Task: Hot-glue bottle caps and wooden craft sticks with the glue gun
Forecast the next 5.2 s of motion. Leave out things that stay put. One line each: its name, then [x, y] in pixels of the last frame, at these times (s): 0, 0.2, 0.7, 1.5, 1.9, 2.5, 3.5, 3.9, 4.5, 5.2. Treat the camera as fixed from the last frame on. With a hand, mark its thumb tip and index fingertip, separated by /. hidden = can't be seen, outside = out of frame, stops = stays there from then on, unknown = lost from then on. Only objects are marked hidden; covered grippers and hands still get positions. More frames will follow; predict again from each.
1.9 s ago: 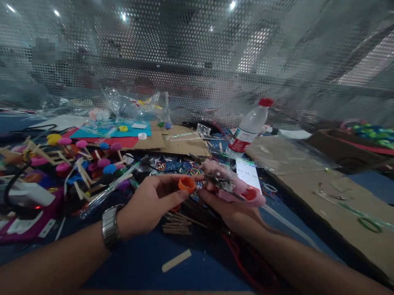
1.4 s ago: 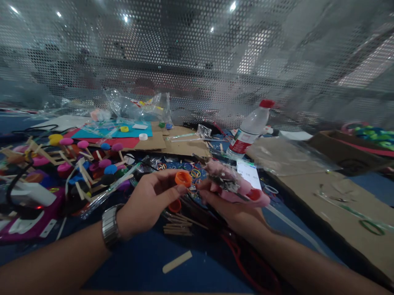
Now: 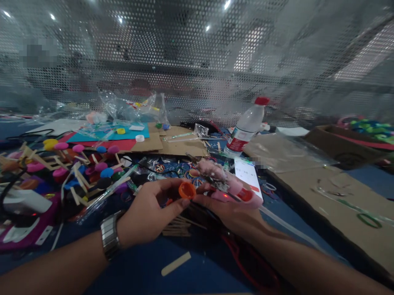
orange bottle cap: [187, 191] [188, 191] [187, 190] [187, 199] [183, 196] [185, 198] [186, 198] [186, 197] [185, 193] [188, 194]
pink hot glue gun: [227, 184] [228, 183] [231, 184] [230, 194] [234, 187] [232, 189] [231, 189] [232, 193] [234, 187] [231, 192]
left hand: [193, 201]/[192, 186] [193, 199]/[193, 186] [194, 202]/[193, 185] [193, 209]/[192, 206] [192, 207]/[191, 199] [193, 211]/[190, 201] [192, 212]/[191, 198] [190, 208]/[192, 197] [190, 208]/[191, 192] [194, 209]/[196, 193]
right hand: [189, 195]/[196, 177] [190, 196]/[202, 186] [190, 192]/[201, 194] [190, 205]/[196, 201] [196, 196]/[208, 200] [190, 200]/[197, 201] [191, 201]/[200, 199] [192, 195]/[197, 198] [194, 196]/[199, 189] [190, 200]/[200, 199]

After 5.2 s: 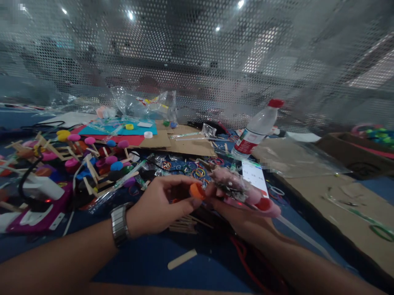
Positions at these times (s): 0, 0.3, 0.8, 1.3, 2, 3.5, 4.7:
orange bottle cap: [198, 191] [197, 191] [197, 190] [196, 190] [196, 193] [190, 181] [189, 179]
left hand: [205, 206]/[206, 191] [207, 202]/[205, 194] [207, 201]/[204, 194] [205, 202]/[203, 190] [207, 209]/[199, 194] [201, 199]/[189, 174] [199, 197]/[188, 172]
right hand: [200, 196]/[209, 197] [202, 195]/[210, 200] [205, 194]/[214, 200] [204, 194]/[206, 189] [200, 200]/[205, 201] [209, 200]/[203, 191] [209, 200]/[204, 193]

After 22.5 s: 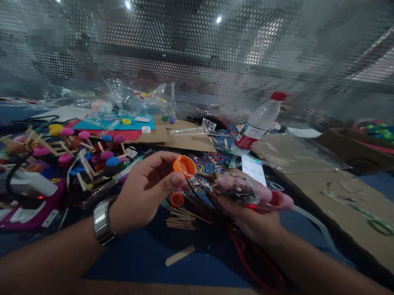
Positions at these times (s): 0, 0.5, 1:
left hand: [194, 178]/[188, 167] [195, 178]/[186, 163] [197, 185]/[182, 164]

